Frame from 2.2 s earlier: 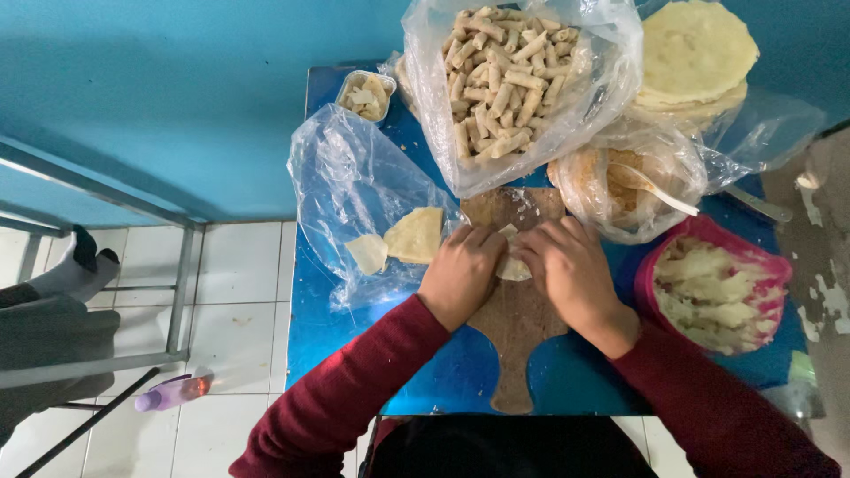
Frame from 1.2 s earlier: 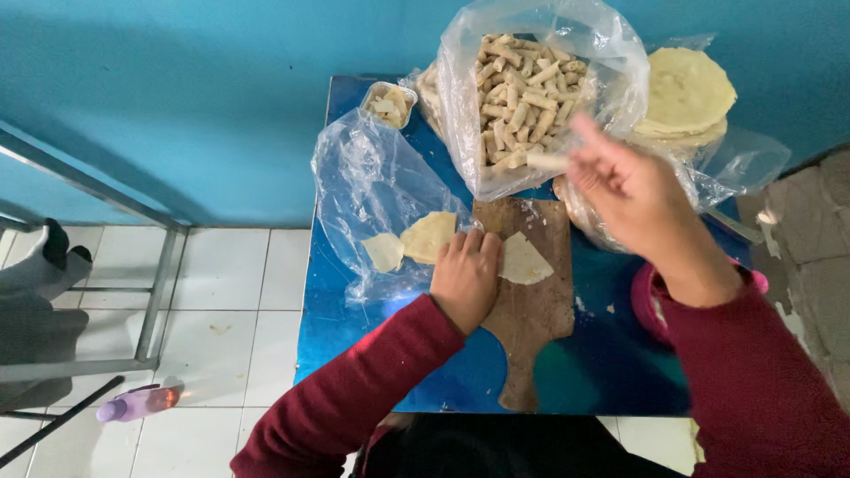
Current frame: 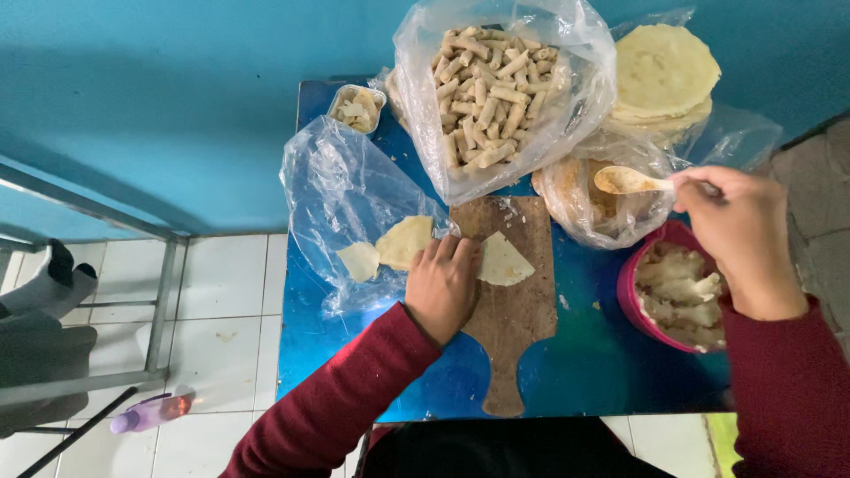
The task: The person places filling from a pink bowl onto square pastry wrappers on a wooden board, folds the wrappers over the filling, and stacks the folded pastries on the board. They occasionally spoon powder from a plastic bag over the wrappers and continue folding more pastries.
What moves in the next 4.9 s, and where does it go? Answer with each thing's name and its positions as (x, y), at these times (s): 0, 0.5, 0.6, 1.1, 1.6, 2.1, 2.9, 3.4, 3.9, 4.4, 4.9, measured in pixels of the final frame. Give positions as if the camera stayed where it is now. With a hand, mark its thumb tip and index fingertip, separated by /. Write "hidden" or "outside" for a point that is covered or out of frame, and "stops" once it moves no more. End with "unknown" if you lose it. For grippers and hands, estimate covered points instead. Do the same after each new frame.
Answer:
white plastic spoon: (637, 182) (526, 251) (515, 254) (625, 197) stops
pastry wrapper with filling: (503, 262) (503, 262) (503, 262) (504, 262) (501, 262) (498, 260) (498, 249) (499, 252) (498, 247) (498, 243) (498, 237)
left hand: (475, 262)/(473, 252) (476, 259)/(476, 243) (476, 257)/(476, 242) (486, 262)/(486, 238) (484, 266)/(491, 238) (484, 275)/(496, 251) (490, 274)/(491, 256) (484, 258)/(486, 254) (480, 252)/(480, 246) (483, 253)/(487, 242) (479, 249)/(484, 237)
right hand: (682, 180)/(675, 180) (558, 255)/(553, 245) (557, 277)/(543, 261) (645, 234)/(653, 206) (523, 274)/(526, 265) (521, 263)/(522, 252) (511, 271)/(512, 263) (516, 261)/(507, 251) (507, 255)/(508, 249) (515, 249)/(510, 244) (516, 242)/(508, 234)

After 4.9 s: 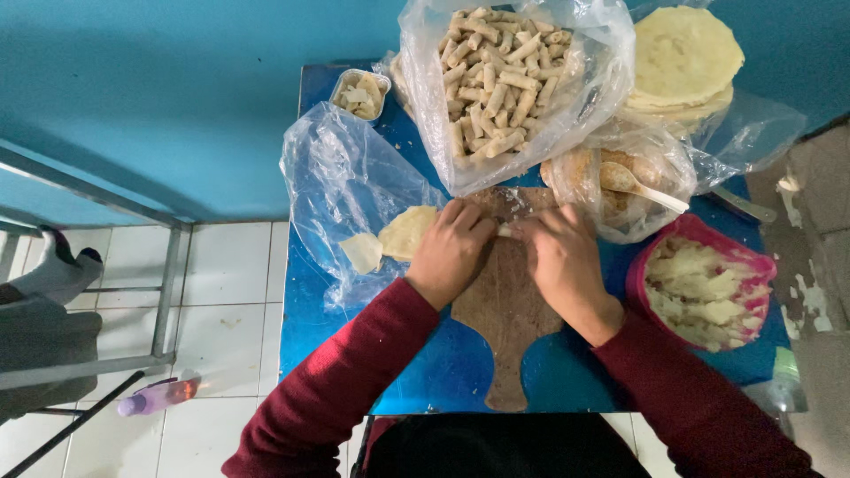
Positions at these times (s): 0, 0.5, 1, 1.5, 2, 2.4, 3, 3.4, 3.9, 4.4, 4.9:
pastry wrapper with filling: (505, 230) (501, 216) (481, 232) hidden hidden hidden hidden hidden hidden hidden hidden
stack of cut pastry wrappers: (406, 232) (406, 232) (416, 236) (428, 240) (436, 227) (468, 243) (467, 251) (471, 247) (479, 279) (444, 240) (457, 248)
thin pastry wrapper: hidden hidden hidden hidden hidden hidden hidden hidden (492, 261) (500, 220) (511, 222)
left hand: (485, 241)/(490, 229) (461, 235)/(471, 217) (413, 238)/(397, 217) (421, 242)/(410, 227) (429, 232)/(415, 192) (466, 238)/(474, 208) (445, 234)/(466, 225) (434, 232)/(474, 216) (479, 272)/(486, 242) (440, 248)/(425, 214) (425, 246)/(454, 216)
right hand: (523, 234)/(515, 226) (511, 228)/(510, 210) (500, 227)/(489, 215) (486, 247)/(485, 206) (488, 288)/(479, 250) (508, 290)/(510, 273) (488, 270)/(495, 250) (487, 274)/(485, 259) (501, 271)/(497, 270) (511, 246)/(507, 238) (475, 292)/(479, 271)

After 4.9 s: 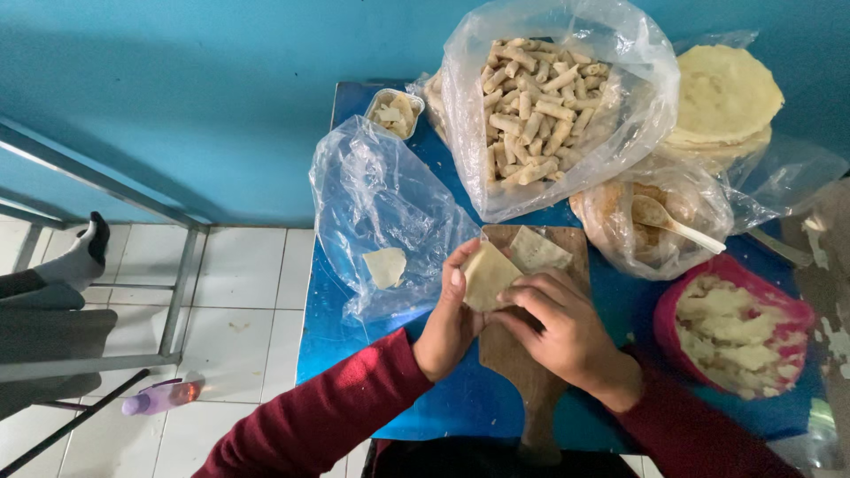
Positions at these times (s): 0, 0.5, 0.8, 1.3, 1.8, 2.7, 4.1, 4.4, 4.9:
stack of cut pastry wrappers: (489, 276) (491, 276) (492, 281) (484, 276) (481, 273) (486, 281) (487, 274) (502, 286) (507, 284)
thin pastry wrapper: hidden (503, 297) (506, 288) (530, 252) (531, 252) (527, 254) hidden hidden hidden
thin pastry wrapper: hidden hidden hidden hidden hidden (562, 258) (537, 256) stops
left hand: (452, 270)/(481, 240) (499, 299)/(491, 247) (489, 302)/(493, 248) (474, 295)/(479, 243) (468, 292)/(474, 243) (484, 290)/(483, 251) (462, 272)/(474, 240) (470, 278)/(499, 248) (483, 300)/(499, 250)
right hand: (500, 319)/(506, 298) (515, 305)/(509, 296) (527, 296)/(519, 296) (542, 286)/(542, 276) (538, 292)/(538, 284) (566, 261)/(570, 238) (530, 297)/(537, 279) (510, 310)/(516, 300) (511, 319)/(518, 299)

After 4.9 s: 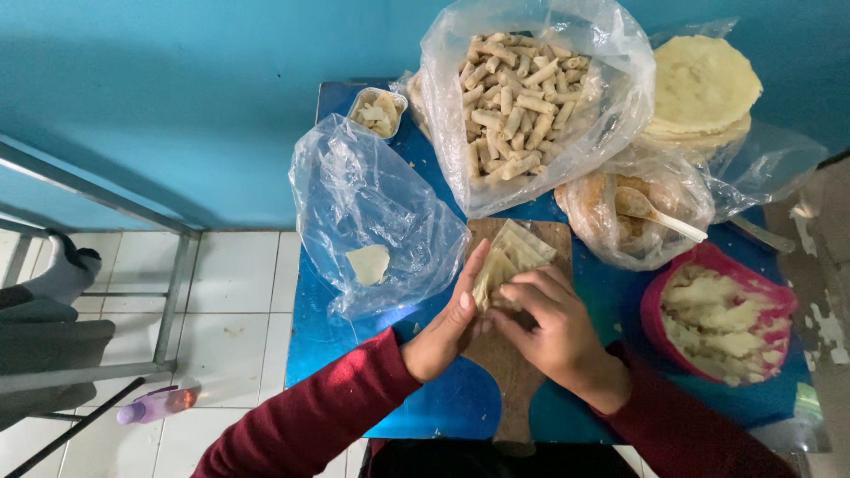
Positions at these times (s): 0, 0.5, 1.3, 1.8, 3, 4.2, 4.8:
stack of cut pastry wrappers: (493, 279) (485, 278) (458, 261) (466, 262) (464, 263) (498, 301) (469, 273)
thin pastry wrapper: hidden (500, 290) (510, 274) (513, 284) (513, 284) hidden hidden
left hand: (467, 296)/(485, 246) (482, 300)/(486, 244) (444, 276)/(442, 224) (453, 276)/(450, 225) (459, 285)/(443, 224) (493, 310)/(499, 258) (462, 289)/(458, 233)
right hand: (497, 314)/(504, 294) (512, 300)/(512, 295) (524, 296)/(528, 287) (524, 295)/(530, 275) (565, 278)/(571, 271) (542, 305)/(535, 300) (522, 340)/(526, 328)

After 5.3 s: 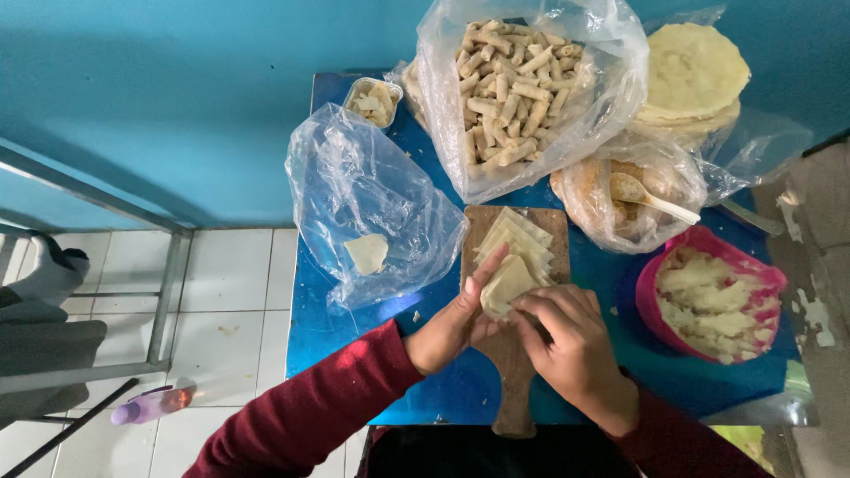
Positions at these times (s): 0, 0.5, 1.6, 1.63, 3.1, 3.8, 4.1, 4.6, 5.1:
stack of cut pastry wrappers: (506, 287) (494, 287) (468, 262) (468, 262) (513, 289) (477, 268) (480, 271) (512, 293) (513, 293)
thin pastry wrapper: hidden (536, 286) (520, 304) (520, 304) hidden (523, 314) hidden hidden hidden
thin pastry wrapper: hidden hidden hidden hidden hidden (562, 291) (516, 311) hidden hidden
left hand: (469, 279)/(508, 248) (488, 303)/(488, 245) (456, 263)/(458, 223) (456, 263)/(458, 223) (492, 318)/(502, 262) (455, 279)/(465, 227) (460, 283)/(469, 230) (485, 299)/(509, 251) (506, 317)/(506, 257)
right hand: (516, 319)/(519, 302) (564, 290)/(557, 280) (539, 349)/(531, 331) (538, 350)/(530, 330) (519, 312)/(526, 298) (565, 321)/(573, 307) (526, 340)/(530, 329) (518, 340)/(525, 317) (529, 313)/(527, 308)

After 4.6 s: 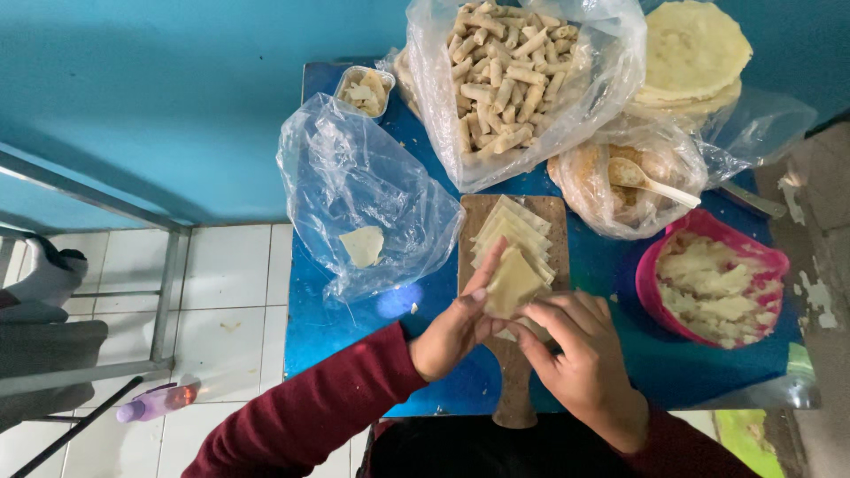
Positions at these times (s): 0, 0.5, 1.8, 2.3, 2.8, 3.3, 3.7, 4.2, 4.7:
stack of cut pastry wrappers: (510, 283) (511, 282) (501, 280) (497, 277) (477, 261) (484, 267) (475, 259) (441, 228) (405, 230)
thin pastry wrapper: hidden hidden (523, 289) (546, 266) (519, 309) (521, 310) (520, 319) stops
left hand: (482, 290)/(507, 240) (505, 307)/(504, 246) (500, 298)/(503, 245) (480, 285)/(482, 241) (459, 269)/(460, 223) (467, 273)/(470, 226) (471, 270)/(460, 219) (425, 230)/(435, 217) (400, 212)/(397, 199)
right hand: (517, 330)/(523, 307) (528, 303)/(526, 298) (536, 295)/(530, 287) (543, 285)/(557, 238) (543, 338)/(534, 316) (531, 344)/(521, 323) (515, 358)/(518, 329) (670, 339)/(691, 302) (668, 330)/(687, 321)

